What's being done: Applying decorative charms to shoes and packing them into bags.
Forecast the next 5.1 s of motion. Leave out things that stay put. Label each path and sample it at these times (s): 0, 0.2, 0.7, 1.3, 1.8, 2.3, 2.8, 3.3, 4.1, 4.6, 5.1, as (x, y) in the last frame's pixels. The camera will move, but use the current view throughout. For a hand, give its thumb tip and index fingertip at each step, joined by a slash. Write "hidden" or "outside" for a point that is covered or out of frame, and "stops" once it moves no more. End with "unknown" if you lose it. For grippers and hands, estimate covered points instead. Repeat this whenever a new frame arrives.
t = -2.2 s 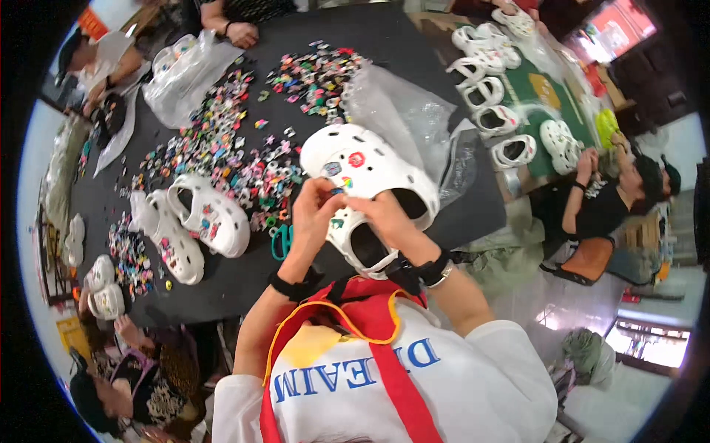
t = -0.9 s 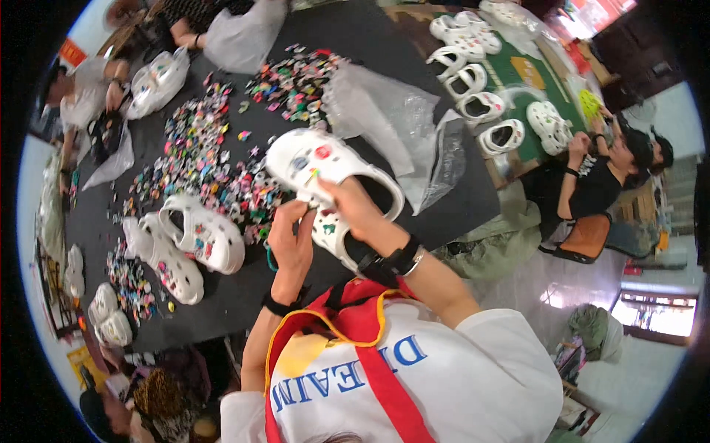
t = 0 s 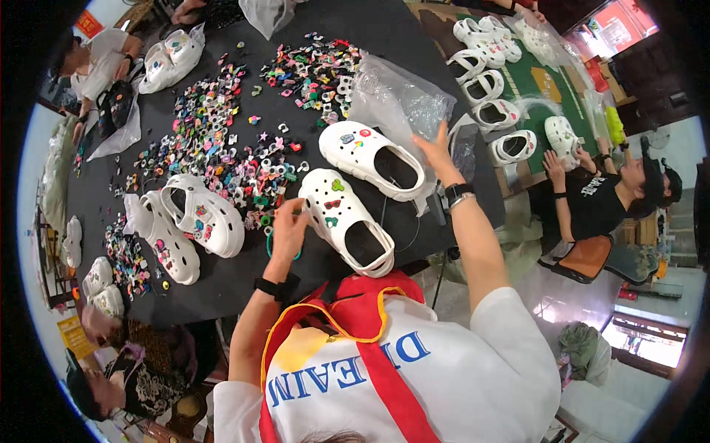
white clog with round red charm: (372, 158) (372, 158) (372, 158) (372, 158) (372, 158) (372, 158) (372, 158) (372, 158) (382, 157) (357, 148) (363, 148)
clear plastic bag: (405, 105) (412, 104) (558, 160) (417, 159) (423, 168) (446, 179) (449, 168) (450, 147) (490, 180) (420, 162) (412, 148)
left hand: (307, 212)/(303, 200) (310, 219)/(307, 207) (374, 198)/(365, 167) (366, 162)/(350, 146) (359, 165)/(372, 163) (382, 182)/(376, 164) (363, 149)/(374, 142) (391, 168)/(374, 142) (397, 182)/(396, 166) (366, 166)/(367, 152) (355, 167)/(350, 146)
right hand: (419, 135)/(436, 120) (434, 124)/(435, 119) (520, 145)/(512, 132) (414, 247)/(408, 243) (464, 197)/(450, 195) (446, 198)/(443, 175) (504, 189)/(491, 167) (502, 187)/(489, 163) (477, 206)/(487, 187) (406, 199)/(386, 178) (389, 158)/(378, 157)

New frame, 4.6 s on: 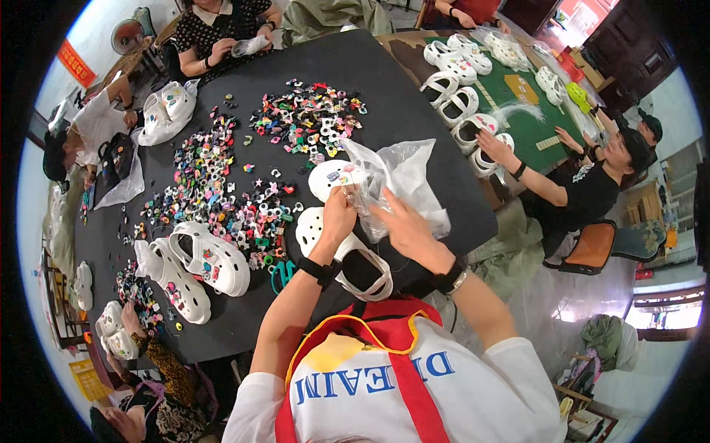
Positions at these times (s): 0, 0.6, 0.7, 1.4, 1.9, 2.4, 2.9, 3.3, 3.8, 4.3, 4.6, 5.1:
white clog with round red charm: (342, 183) (352, 184) (350, 181) (346, 182) (349, 187) (349, 179) (349, 179) (349, 179) (349, 176) (350, 183) (375, 147) (553, 181)
white clog with green charms: (344, 255) (344, 255) (344, 255) (344, 255) (344, 255) (345, 247) (338, 252) (337, 239) (339, 230) (343, 233) (367, 200) (538, 220)
clear plastic bag: (397, 186) (397, 179) (395, 174) (403, 188) (386, 202) (382, 188) (387, 201) (387, 201) (387, 185) (391, 195) (430, 169) (592, 205)
left hand: (354, 199)/(354, 186) (346, 201)/(339, 182) (349, 202)/(344, 178) (369, 209)/(370, 203) (357, 217)/(366, 201) (314, 242)/(312, 227) (325, 267)/(305, 247) (336, 255)/(309, 243) (337, 251)/(310, 231) (340, 258)/(313, 236) (336, 254)/(311, 226) (421, 242)/(427, 223)
right hand: (395, 224)/(374, 207) (377, 189)/(367, 190) (374, 192)/(370, 192) (404, 189)/(411, 161) (369, 217)/(372, 216) (395, 211)/(396, 190) (382, 283)/(387, 277) (388, 262)/(380, 255) (362, 216)/(370, 189) (368, 219)/(368, 204) (400, 185)/(399, 177) (564, 217)/(566, 207)

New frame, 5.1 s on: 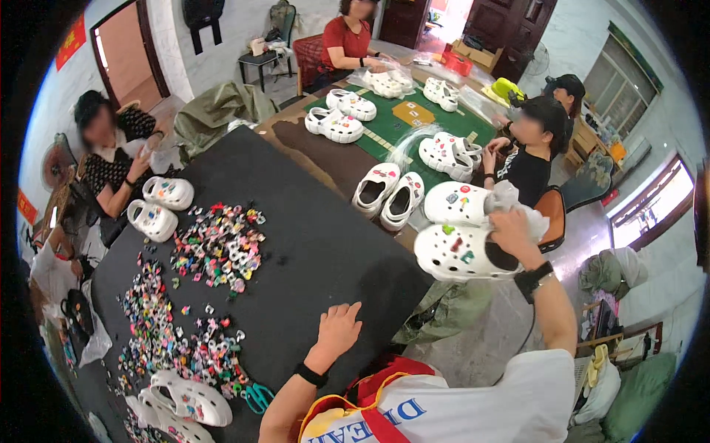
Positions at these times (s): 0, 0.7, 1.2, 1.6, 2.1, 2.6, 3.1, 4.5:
white clog with round red charm: (466, 206) (377, 152) (417, 127) (397, 122) (387, 133) stops
white clog with green charms: (466, 254) (384, 182) (401, 144) (378, 131) (375, 138) (375, 138) (375, 138) hidden
clear plastic bag: (516, 210) (455, 156) (428, 136) (407, 119) (408, 116) hidden hidden hidden
white clog with pink charms and plastic stuffing: (172, 426) (172, 426) (172, 426) (172, 426) (172, 426) (172, 426) (174, 435) (164, 412)
left hand: (359, 326)/(358, 306) (359, 310)/(347, 287) (363, 312)/(352, 287) (366, 316)/(355, 292) (361, 314)/(351, 290) (291, 346)/(277, 332) (188, 428)/(182, 423) (190, 396)/(185, 388)
right hand: (494, 234)/(492, 222) (411, 170)/(407, 169) (426, 144)/(428, 142) (404, 131)/(404, 121) (365, 192)/(360, 190) (360, 265)/(353, 262) (320, 320)/(314, 313) (308, 355)/(301, 346)

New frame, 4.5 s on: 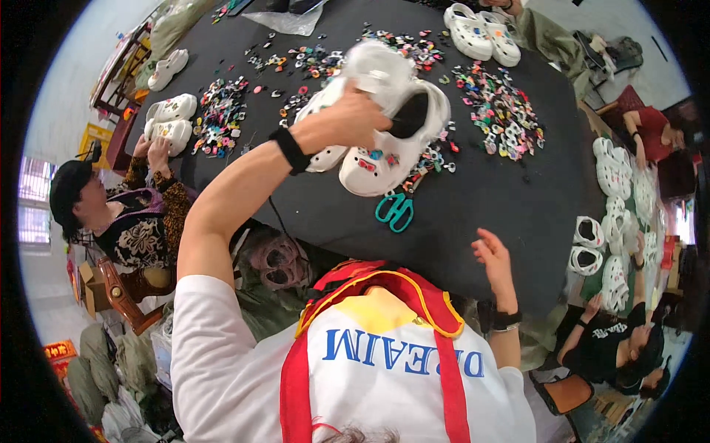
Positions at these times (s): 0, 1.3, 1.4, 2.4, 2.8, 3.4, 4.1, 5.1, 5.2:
white clog with pink charms and plastic stuffing: (333, 116) (519, 234) (512, 232) (507, 227) (506, 227) (500, 227) (505, 224) (501, 233) (498, 232)
white clog with red and blue charms: (394, 142) (477, 265) (473, 258) stops
left hand: (368, 141)/(373, 132) (467, 230)/(476, 228) (481, 226)/(489, 223) (485, 231)/(496, 226) (495, 228)/(502, 223) (482, 237)/(494, 223) (489, 229)/(501, 217) (498, 235)/(508, 225) (497, 237)/(508, 226)
right hand: (477, 245)/(475, 234) (535, 229)/(534, 217) (524, 230)/(518, 229) (517, 226)/(507, 220) (511, 230)/(505, 224) (501, 231)/(497, 227) (505, 222)/(505, 226) (492, 238)/(489, 229) (489, 242)/(486, 233)

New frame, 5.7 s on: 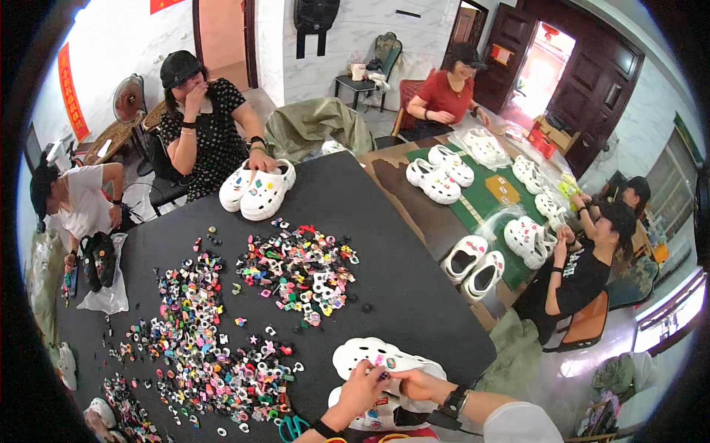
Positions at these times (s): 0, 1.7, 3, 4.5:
left hand: (387, 383)/(384, 369) (363, 369)/(359, 359) (384, 369)/(377, 367) (267, 363)/(261, 354)
right hand: (390, 374)/(384, 370) (379, 383)/(374, 377) (394, 361)/(383, 356) (390, 350)/(378, 348)

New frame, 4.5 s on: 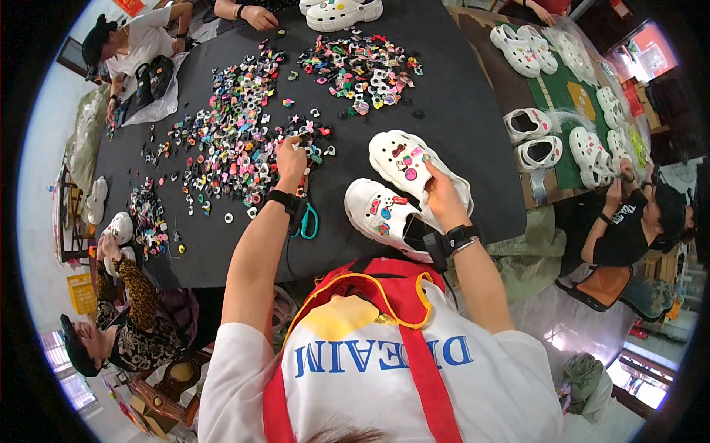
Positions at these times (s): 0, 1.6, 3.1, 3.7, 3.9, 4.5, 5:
white clog with pink charms and plastic stuffing: (417, 171) (416, 176) (415, 177) (416, 177) (417, 177) (415, 168) (423, 193)
left hand: (302, 149)/(300, 141) (404, 183)/(397, 180) (373, 160)/(375, 155) (375, 157)/(379, 152) (379, 159)/(385, 155) (414, 173)/(414, 161) (415, 182)/(416, 176)
right hand: (429, 160)/(418, 157) (416, 177)/(404, 172) (420, 166)/(405, 161) (423, 164)/(408, 159) (423, 165)/(408, 160) (406, 188)/(414, 175) (414, 191)/(407, 182)

